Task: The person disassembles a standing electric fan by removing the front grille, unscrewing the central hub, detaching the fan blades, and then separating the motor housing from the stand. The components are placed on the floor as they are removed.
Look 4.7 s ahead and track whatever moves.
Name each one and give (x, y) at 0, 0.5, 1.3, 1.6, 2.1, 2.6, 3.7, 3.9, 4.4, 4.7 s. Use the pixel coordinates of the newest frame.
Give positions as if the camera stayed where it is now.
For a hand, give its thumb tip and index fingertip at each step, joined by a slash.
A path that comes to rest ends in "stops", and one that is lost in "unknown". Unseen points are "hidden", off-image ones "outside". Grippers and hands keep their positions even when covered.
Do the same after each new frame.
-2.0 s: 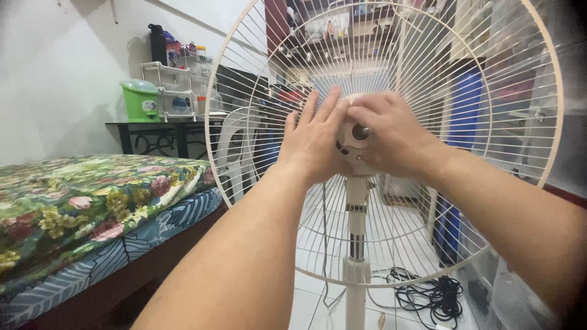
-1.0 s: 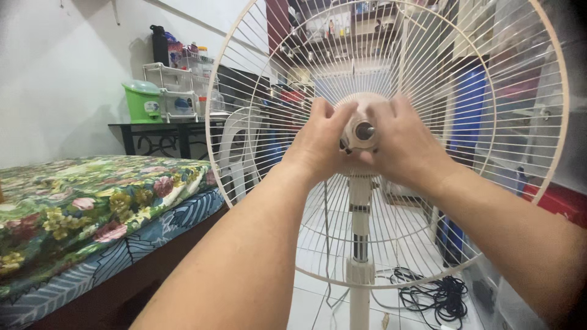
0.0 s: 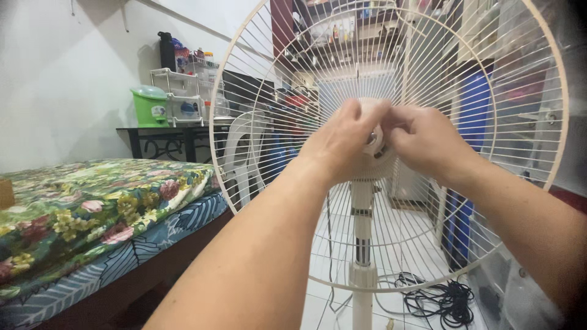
white plastic lock nut: (370, 137) (365, 133) (367, 135) (365, 137) (362, 133) (352, 133) (358, 134) stops
left hand: (371, 159)/(386, 106) (356, 138)/(358, 118) (371, 149)/(353, 141) (357, 154)/(363, 123) (366, 154)/(347, 115) (353, 159)/(347, 118) (353, 123)/(338, 139) (345, 122)/(340, 138) (346, 121)/(338, 133) (340, 124)/(342, 133)
right hand: (394, 132)/(378, 123) (388, 139)/(367, 118) (360, 159)/(379, 127) (388, 141)/(387, 108) (367, 157)/(372, 126) (354, 142)/(355, 111) (361, 151)/(352, 114) (350, 159)/(361, 110) (357, 165)/(365, 112) (353, 152)/(342, 114)

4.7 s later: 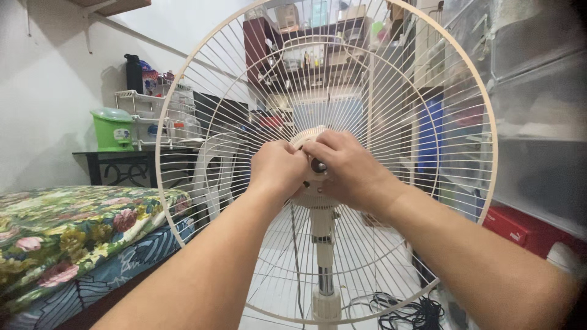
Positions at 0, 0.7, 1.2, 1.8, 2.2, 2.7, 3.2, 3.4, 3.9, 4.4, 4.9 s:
left hand: (301, 156)/(304, 164) (301, 157)/(303, 160) (308, 157)/(300, 172) (301, 153)/(303, 168) (301, 151)/(302, 172) (304, 156)/(302, 172) (304, 154)/(303, 162) (318, 190)/(320, 140) (311, 184)/(324, 148) (306, 154)/(310, 131) (294, 145)/(305, 109)
right hand: (314, 183)/(302, 147) (320, 189)/(325, 145) (320, 181)/(308, 148) (321, 196)/(318, 144) (312, 186)/(307, 146) (317, 181)/(310, 147) (327, 179)/(315, 148) (345, 163)/(333, 125) (339, 174)/(323, 136) (321, 180)/(320, 139) (315, 180)/(343, 161)

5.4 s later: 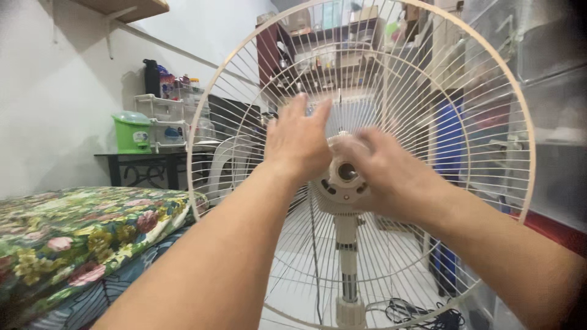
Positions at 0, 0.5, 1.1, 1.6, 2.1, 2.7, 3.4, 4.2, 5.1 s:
white wire fan grille: (349, 168) (350, 162) (353, 165) (352, 163) (353, 165) (339, 141) (351, 104) (351, 104) (339, 59)
white plastic lock nut: (347, 171) (346, 165) (348, 168) (347, 166) (349, 168) (341, 162) (353, 179) (344, 177) (344, 196)
left hand: (329, 145)/(327, 97) (321, 154)/(327, 108) (322, 154)/(323, 111) (329, 150)/(320, 112) (326, 151)/(321, 110) (321, 130)/(314, 112) (362, 177)/(355, 194) (325, 184)/(341, 196) (362, 184)/(337, 217)
right hand: (336, 193)/(335, 145) (336, 180)/(338, 140) (333, 193)/(341, 141) (332, 187)/(327, 148) (341, 188)/(331, 146) (336, 179)/(340, 144) (376, 164)/(351, 158) (366, 151)/(350, 156) (327, 24)/(324, 39)

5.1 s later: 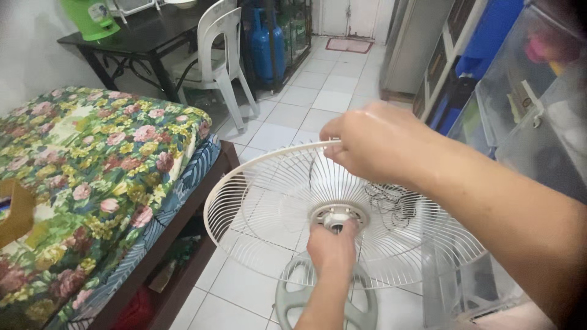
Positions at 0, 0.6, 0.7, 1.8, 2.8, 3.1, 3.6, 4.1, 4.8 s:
white wire fan grille: (339, 215) (341, 214) (343, 220) (342, 214) (345, 216) (344, 217) (344, 216) (345, 220) (346, 227)
white plastic lock nut: (337, 221) (338, 224) (343, 231) (337, 227) (340, 228) (341, 226) (344, 226) (344, 228) (342, 233)
left hand: (350, 221)/(331, 231) (349, 223)/(332, 237) (329, 226)/(349, 240) (348, 237)/(332, 237) (345, 237)/(323, 230) (320, 226)/(341, 230) (338, 224)/(349, 229) (332, 221)/(344, 228) (351, 226)/(349, 238)
right hand: (332, 155)/(328, 142) (338, 158)/(328, 145) (340, 160)/(328, 147) (337, 155)/(329, 146) (342, 156)/(332, 148) (338, 158)/(331, 149) (341, 159)/(331, 150) (339, 163)/(333, 151) (344, 166)/(328, 157)

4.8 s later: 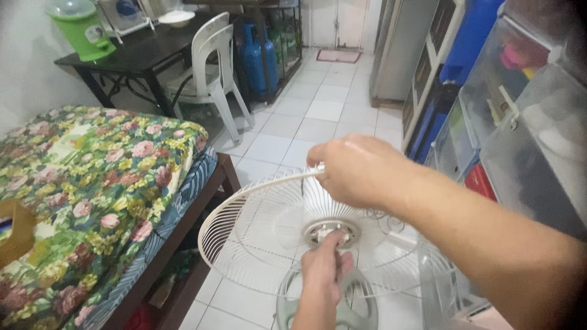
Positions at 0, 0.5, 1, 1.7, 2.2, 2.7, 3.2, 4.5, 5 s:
left hand: (340, 231)/(339, 242) (319, 241)/(343, 252) (324, 236)/(327, 247) (307, 240)/(327, 245) (316, 238)/(330, 245) (328, 235)/(314, 237) (328, 236)/(318, 243) (345, 234)/(310, 234) (340, 233)/(310, 233)
right hand: (326, 177)/(312, 167) (345, 178)/(317, 171) (345, 180)/(312, 172) (336, 180)/(307, 172) (335, 180)/(306, 172) (333, 179)/(303, 168) (334, 180)/(304, 171) stops

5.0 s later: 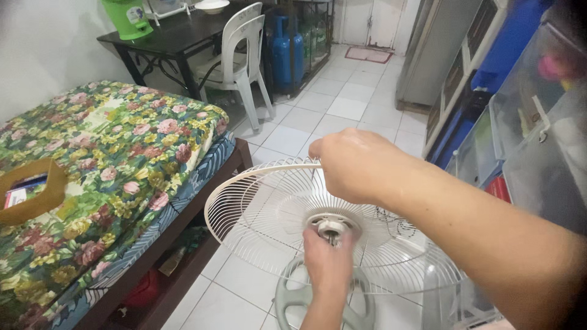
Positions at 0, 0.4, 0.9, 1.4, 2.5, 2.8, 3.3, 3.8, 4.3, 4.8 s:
white wire fan grille: (333, 225) (331, 226) (332, 227) (336, 223) (332, 232) (336, 236) (334, 279) outside outside outside
white plastic lock nut: (331, 228) (332, 231) (332, 230) (336, 221) (327, 228) (335, 237) (334, 263) (265, 328) outside outside
left hand: (346, 225)/(317, 222) (324, 224)/(334, 237) (317, 226)/(335, 239) (327, 218)/(344, 228) (346, 232)/(311, 226) (318, 229)/(340, 235) (314, 255)/(337, 263) (252, 317)/(267, 322) outside outside
right hand: (345, 170)/(319, 161) (342, 170)/(320, 162) (343, 169)/(320, 160) (339, 173)/(317, 165) (342, 186)/(323, 175) (344, 190)/(323, 177) (330, 222)/(329, 214) (243, 276)/(226, 263) (183, 314)/(180, 303) outside

